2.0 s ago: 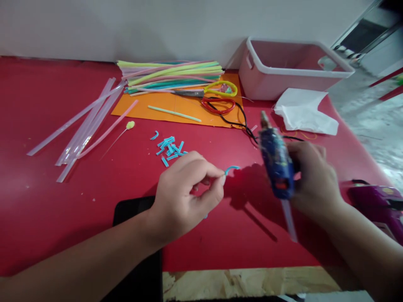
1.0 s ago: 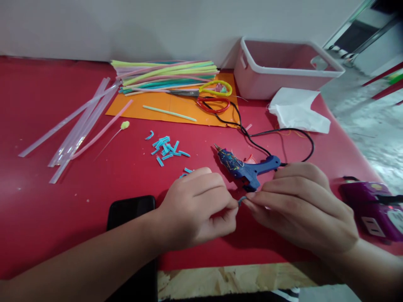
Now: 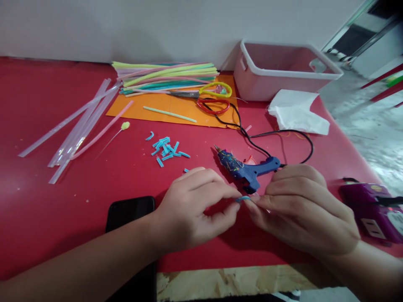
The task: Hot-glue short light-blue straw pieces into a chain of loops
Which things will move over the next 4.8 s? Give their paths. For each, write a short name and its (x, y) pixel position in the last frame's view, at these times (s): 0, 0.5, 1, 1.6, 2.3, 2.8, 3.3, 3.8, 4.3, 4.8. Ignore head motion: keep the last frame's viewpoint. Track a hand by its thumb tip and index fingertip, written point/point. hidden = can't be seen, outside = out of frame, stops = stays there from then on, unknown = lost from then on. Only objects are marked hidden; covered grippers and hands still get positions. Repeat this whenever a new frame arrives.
blue hot glue gun: (242, 170) (242, 170) (242, 170) (242, 170) (242, 170) (242, 170) (242, 170) (242, 170) (240, 176) (287, 199)
short light-blue straw piece: (242, 199) (245, 200) (244, 201) (244, 202) (238, 190) (243, 194) (243, 195) (238, 177) (209, 148) (213, 155)
left hand: (235, 201)/(242, 199) (234, 197)/(236, 202) (234, 200)/(235, 207) (235, 200)/(236, 207) (230, 192)/(230, 194) (240, 201)/(236, 191) (243, 202)/(236, 204) (237, 188)/(231, 190) (210, 156)/(205, 162) (214, 163)/(209, 168)
right hand: (245, 200)/(253, 206) (246, 206)/(243, 197) (242, 208)/(242, 199) (244, 204)/(242, 199) (240, 192)/(245, 190) (246, 191)/(245, 188) (251, 195)/(248, 195) (246, 176)/(242, 166) (263, 179)/(242, 166) (262, 188)/(259, 184)

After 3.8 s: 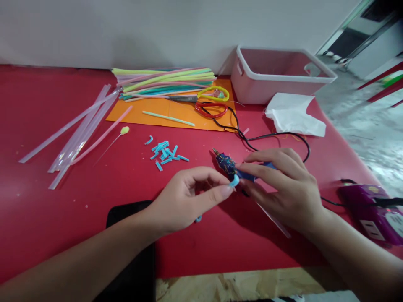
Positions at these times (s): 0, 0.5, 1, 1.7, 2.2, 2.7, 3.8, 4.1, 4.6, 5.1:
blue hot glue gun: (237, 171) (238, 179) (281, 203) (273, 204) (279, 205) (279, 201) (281, 200) (282, 203) stops
short light-blue straw piece: (235, 180) (206, 153) (210, 159) (219, 168) (219, 170) (218, 174) stops
left hand: (234, 191)/(228, 194) (207, 160)/(203, 166) (211, 167)/(207, 172) (216, 173)/(213, 181) (216, 176)/(215, 185) (215, 178)/(214, 186) (218, 178)/(215, 189) (220, 178)/(214, 190) (219, 179)/(215, 189) (218, 181)/(215, 189)
right hand: (244, 180)/(239, 170) (261, 182)/(239, 169) (259, 191)/(256, 187) (255, 202)/(249, 190) (258, 199)/(252, 191) (263, 197)/(255, 189) (263, 192)/(258, 185) (261, 192)/(256, 188) stops

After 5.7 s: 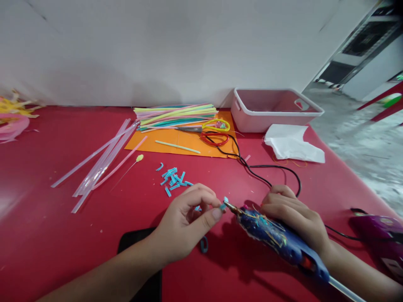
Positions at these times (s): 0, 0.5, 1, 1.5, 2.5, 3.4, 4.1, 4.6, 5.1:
blue hot glue gun: (281, 239) (278, 238) (275, 237) (279, 239) (279, 233) (242, 199) (242, 199) (242, 202) (270, 226)
short light-blue straw piece: (224, 204) (224, 202) (222, 203) (224, 202) (224, 203) (242, 228) (251, 250) (208, 184) (211, 190)
left hand: (222, 209)/(220, 216) (221, 209)/(216, 219) (221, 209)/(214, 221) (220, 210)/(217, 218) (222, 208)/(218, 218) (232, 233)/(237, 236) (233, 244)/(248, 256) (212, 189)/(207, 195) (213, 195)/(207, 203)
right hand: (268, 220)/(260, 219) (266, 227)/(256, 219) (266, 232)/(256, 221) (266, 230)/(257, 219) (267, 223)/(260, 215) (245, 237)/(248, 219) (254, 224)/(247, 219) (265, 204)/(245, 194) (263, 222)/(257, 210)

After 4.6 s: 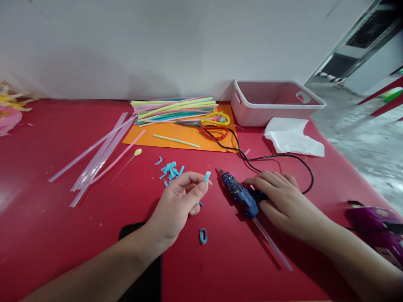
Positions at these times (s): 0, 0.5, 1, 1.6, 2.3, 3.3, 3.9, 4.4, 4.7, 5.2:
blue hot glue gun: (241, 195) (269, 218) (265, 224) (268, 221) (241, 189) (242, 185) stops
short light-blue straw piece: (207, 177) (210, 183) (216, 192) (217, 192) (228, 206) hidden hidden (241, 223) (220, 204) (197, 197)
left hand: (211, 181)/(205, 188) (212, 187)/(206, 196) (216, 196)/(209, 205) (218, 194)/(211, 205) (221, 213)/(222, 219) (232, 229)/(239, 234) (235, 230)/(239, 231) (233, 226)/(238, 226) (214, 206)/(217, 207) (190, 200)/(197, 195)
right hand: (263, 197)/(244, 187) (261, 214)/(256, 202) (257, 224)/(251, 211) (261, 222)/(253, 209) (268, 193)/(253, 182) (243, 226)/(238, 220) (244, 227)/(235, 221) (244, 225)/(234, 214) (263, 202)/(252, 193) (266, 204)/(255, 197)

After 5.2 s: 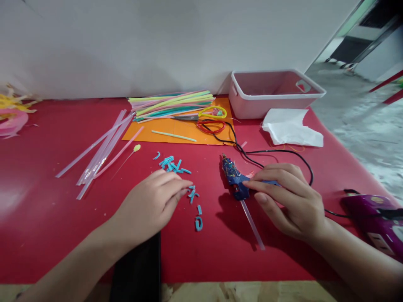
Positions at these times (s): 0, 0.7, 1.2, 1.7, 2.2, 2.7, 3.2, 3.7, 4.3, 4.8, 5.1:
short light-blue straw piece: (191, 188) (200, 201) (200, 201) hidden hidden hidden hidden hidden hidden hidden hidden
short light-blue straw piece: (186, 171) (193, 174) (198, 176) (210, 186) (225, 198) (226, 198) (229, 201) (230, 204) (231, 203) (229, 200) (231, 203)
left hand: (185, 190)/(192, 187) (186, 184)/(200, 175) (196, 172)/(197, 176) (220, 198)/(220, 202) (216, 197)/(217, 203) (216, 200)/(215, 210) (222, 207)/(220, 215) (225, 210)/(220, 219) (227, 212)/(220, 220) stops
right hand: (256, 192)/(245, 186) (257, 192)/(247, 187) (252, 197)/(243, 191) (237, 204)/(231, 204) (236, 198)/(235, 201) (232, 197)/(233, 199) (237, 198)/(236, 201) (236, 204)/(235, 204) (237, 201)/(238, 205) (235, 200)/(234, 201) (238, 201)/(239, 205)

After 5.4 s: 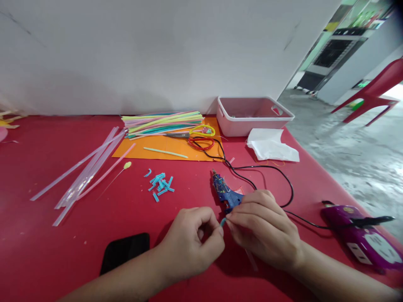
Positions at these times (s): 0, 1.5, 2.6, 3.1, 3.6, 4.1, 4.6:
blue hot glue gun: (226, 194) (226, 194) (226, 194) (227, 197) (261, 221) (260, 219) (258, 218)
short light-blue straw piece: (224, 221) (227, 223) (225, 223) (197, 186) (199, 189) (210, 195) (208, 191)
left hand: (219, 234)/(212, 242) (224, 233)/(216, 244) (222, 231)/(216, 242) (196, 191)/(196, 203) (198, 191)/(199, 201) (206, 201)/(203, 214) (204, 197)/(205, 208)
right hand: (231, 219)/(229, 222) (234, 223)/(232, 226) (233, 221)/(229, 223) (247, 205)/(233, 192) (248, 216)/(243, 206) (248, 222)/(242, 208) (247, 218)/(242, 205)

